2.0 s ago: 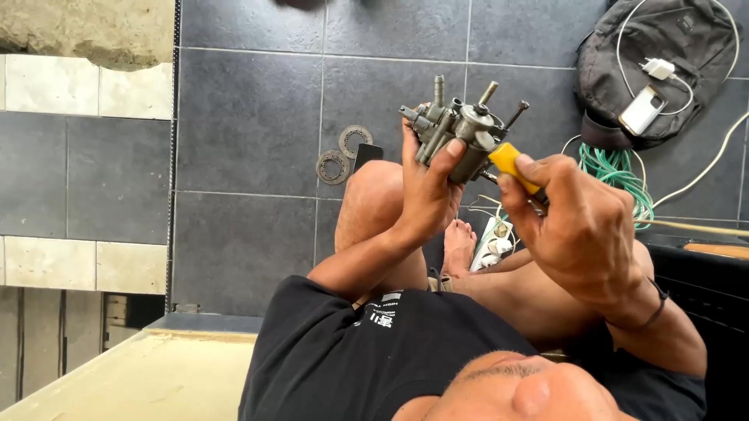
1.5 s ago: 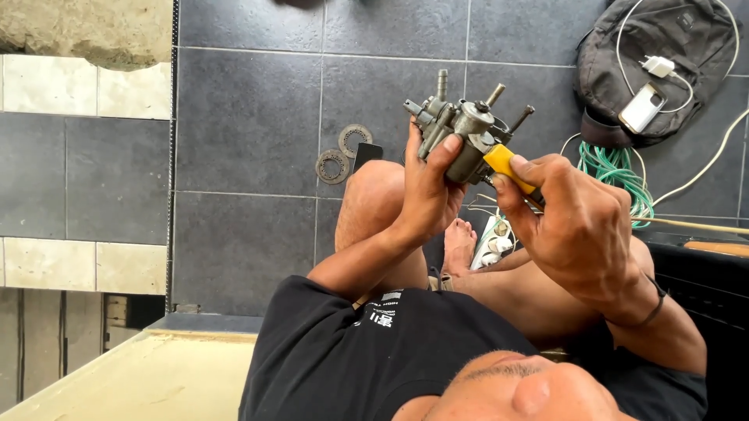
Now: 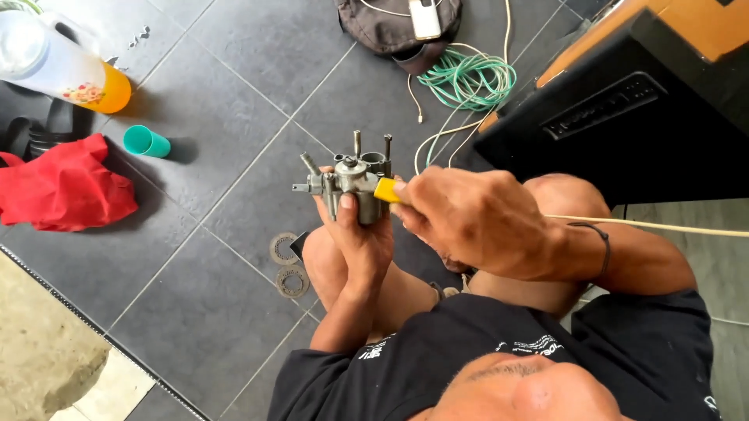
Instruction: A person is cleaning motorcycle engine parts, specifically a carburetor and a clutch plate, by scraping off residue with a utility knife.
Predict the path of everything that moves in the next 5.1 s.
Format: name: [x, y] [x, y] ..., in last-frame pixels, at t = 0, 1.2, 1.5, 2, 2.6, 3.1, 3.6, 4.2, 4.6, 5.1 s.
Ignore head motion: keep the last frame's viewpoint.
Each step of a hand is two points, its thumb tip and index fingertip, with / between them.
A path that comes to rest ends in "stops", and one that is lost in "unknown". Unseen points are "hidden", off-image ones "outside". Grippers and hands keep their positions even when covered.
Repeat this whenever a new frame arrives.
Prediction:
grey metal carburetor: [350, 184] [302, 213] [288, 234] [258, 270] [253, 290] [255, 282] [254, 283] [253, 292] [250, 305] [245, 335]
yellow utility knife: [391, 191] [343, 213] [326, 233] [297, 244] [294, 259] [296, 254] [296, 256] [292, 253] [290, 274] [283, 298]
left hand: [348, 199]/[329, 167] [309, 231]/[278, 203] [303, 247]/[259, 235] [276, 267]/[234, 283] [271, 286]/[235, 301] [275, 281]/[236, 293] [273, 282]/[234, 294] [273, 287]/[235, 304] [269, 299]/[229, 319] [264, 326]/[228, 351]
right hand: [402, 203]/[406, 184] [358, 220]/[361, 207] [341, 241]/[337, 224] [302, 246]/[294, 235] [300, 261]/[293, 249] [302, 257]/[295, 244] [304, 258]/[297, 246] [297, 254]/[292, 245] [297, 273]/[290, 263] [291, 296]/[281, 288]

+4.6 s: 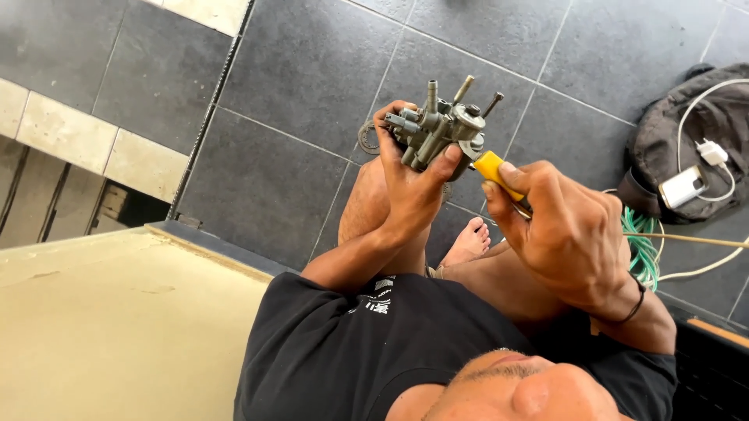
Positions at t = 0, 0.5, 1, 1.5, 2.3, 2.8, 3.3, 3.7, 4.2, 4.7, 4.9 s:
grey metal carburetor: [439, 132] [407, 137] [402, 141] [403, 139] [410, 142] [422, 139] [440, 143] [444, 143] [433, 139] [435, 144] [445, 143]
yellow utility knife: [499, 175] [471, 175] [467, 177] [466, 175] [471, 181] [488, 181] [506, 187] [508, 189] [499, 179] [506, 181] [517, 183]
left hand: [454, 153]/[414, 111] [427, 158]/[381, 119] [422, 163]/[377, 124] [423, 159]/[381, 122] [430, 162]/[387, 122] [441, 163]/[397, 120] [458, 168]/[415, 119] [463, 170]/[419, 119] [454, 166]/[403, 117] [455, 169]/[408, 122] [465, 170]/[420, 121]
right hand: [497, 181]/[519, 176] [471, 182]/[491, 174] [468, 186]/[485, 173] [467, 183]/[483, 170] [471, 190]/[488, 177] [484, 188]/[509, 175] [502, 195]/[528, 182] [503, 195]/[528, 187] [496, 184]/[520, 180] [501, 187]/[524, 181] [514, 188]/[537, 185]

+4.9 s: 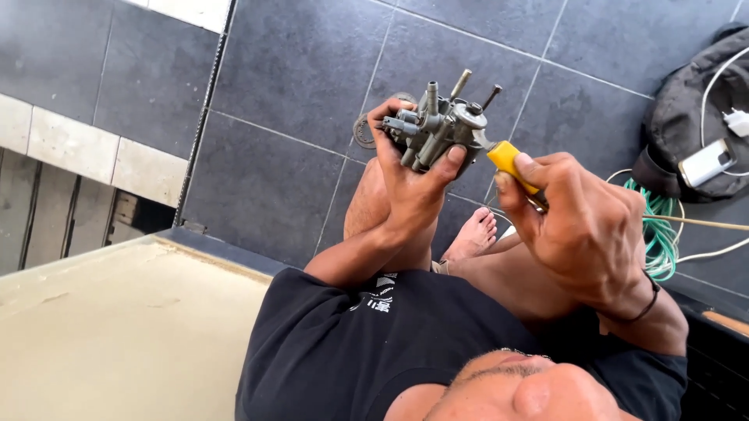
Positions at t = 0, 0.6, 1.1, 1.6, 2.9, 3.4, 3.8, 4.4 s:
grey metal carburetor: [437, 130] [461, 126] [467, 126] stops
yellow utility knife: [514, 166] [524, 174] [531, 172] [533, 175] [546, 171] [546, 171] [533, 179] [544, 170]
left hand: [459, 156]/[410, 109] [482, 154]/[434, 103] [489, 153]/[439, 101] stops
right hand: [512, 170]/[534, 166] [521, 179]/[546, 169] [526, 176]/[550, 168] [531, 176]/[554, 170] [540, 172]/[565, 173] [539, 175]/[568, 172] [533, 182]/[557, 177] [537, 175]/[567, 172]

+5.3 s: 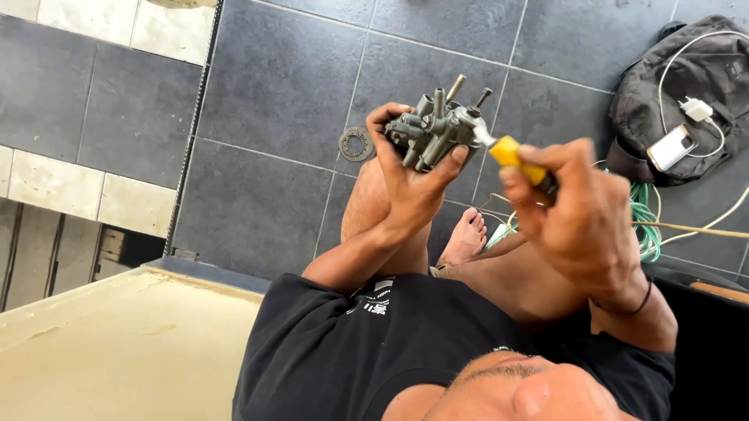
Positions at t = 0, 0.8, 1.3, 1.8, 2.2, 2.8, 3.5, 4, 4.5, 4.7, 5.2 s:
grey metal carburetor: [437, 132] [461, 127] [493, 161] [465, 147] [456, 156] [474, 161] [481, 154] [493, 173] [500, 176] stops
yellow utility knife: [520, 161] [661, 201] [568, 227] [558, 218] [539, 216] [535, 237] [585, 248] [549, 277] stops
left hand: [460, 154]/[407, 110] [469, 144]/[440, 106] [495, 164]/[475, 132] [479, 156]/[442, 120] [461, 167]/[438, 134] [478, 167]/[455, 135] [480, 165]/[465, 125] [491, 189]/[480, 142] [501, 192]/[490, 151] [502, 196]/[488, 153] [504, 198]/[487, 152]
right hand: [508, 172]/[536, 152] [614, 211]/[636, 138] [549, 200]/[559, 187] [522, 190]/[553, 178] [503, 184]/[526, 180] [497, 189]/[520, 185] [554, 192]/[594, 188] [531, 214]/[554, 230] [532, 212]/[554, 226] [535, 212]/[555, 228] [526, 214]/[548, 229]

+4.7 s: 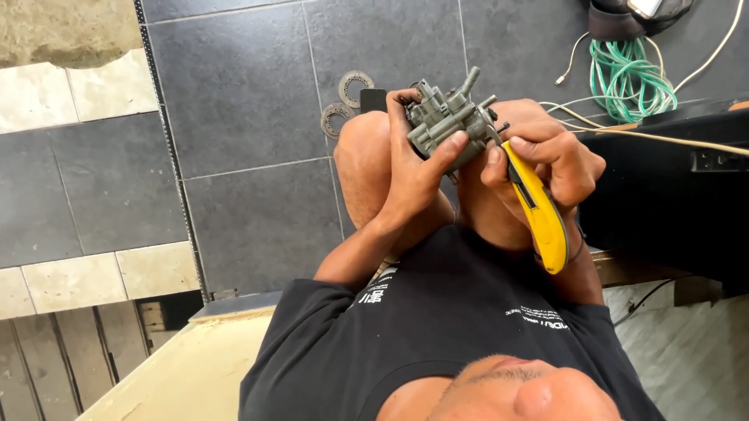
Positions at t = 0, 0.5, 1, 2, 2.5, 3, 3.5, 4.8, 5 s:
grey metal carburetor: [449, 123] [451, 123] [455, 131] [461, 139] [460, 140] [462, 139] [459, 131] [526, 127] [562, 124]
yellow utility knife: [536, 205] [535, 206] [545, 212] [555, 224] [553, 225] [556, 222] [546, 222] [619, 265] [604, 278]
left hand: [458, 140]/[427, 101] [461, 140]/[426, 100] [466, 151]/[429, 104] [480, 162]/[434, 107] [482, 163]/[436, 108] [483, 162]/[437, 107] [474, 151]/[433, 100] [533, 153]/[509, 77] [582, 151]/[561, 81]
right hand: [495, 143]/[521, 152] [486, 149]/[513, 156] [488, 156]/[517, 164] [503, 163]/[529, 173] [491, 165]/[520, 177] [501, 162]/[529, 168] [490, 165]/[515, 174] [589, 178]/[598, 193] [588, 183]/[589, 193]

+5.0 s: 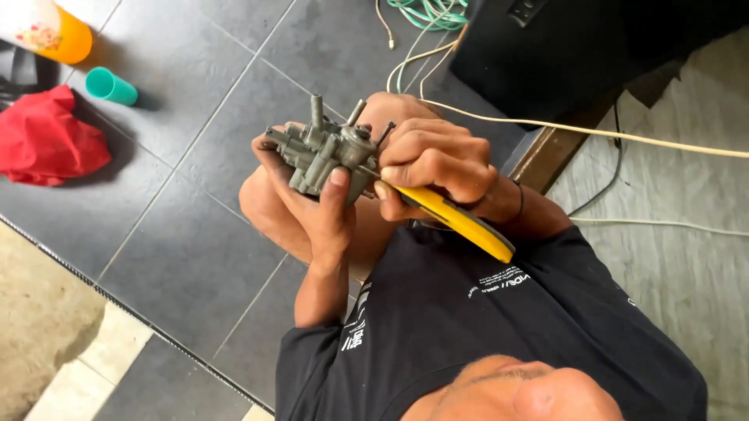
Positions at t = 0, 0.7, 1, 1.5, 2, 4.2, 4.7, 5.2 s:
grey metal carburetor: [328, 156] [344, 161] [340, 163] [363, 161] [364, 162] [321, 163] [324, 166] [323, 158]
yellow utility knife: [451, 218] [474, 231] [462, 242] [485, 236] [479, 244] hidden hidden hidden
left hand: [347, 165]/[305, 130] [368, 183]/[313, 130] [368, 182]/[313, 129] [394, 182]/[336, 128] [382, 177]/[326, 126] [324, 182]/[292, 124] [325, 186]/[293, 129] [318, 171]/[291, 126]
right hand: [370, 179]/[382, 180] [404, 182]/[417, 182] [391, 189]/[402, 193] [420, 183]/[434, 183] [414, 188]/[426, 192] unknown

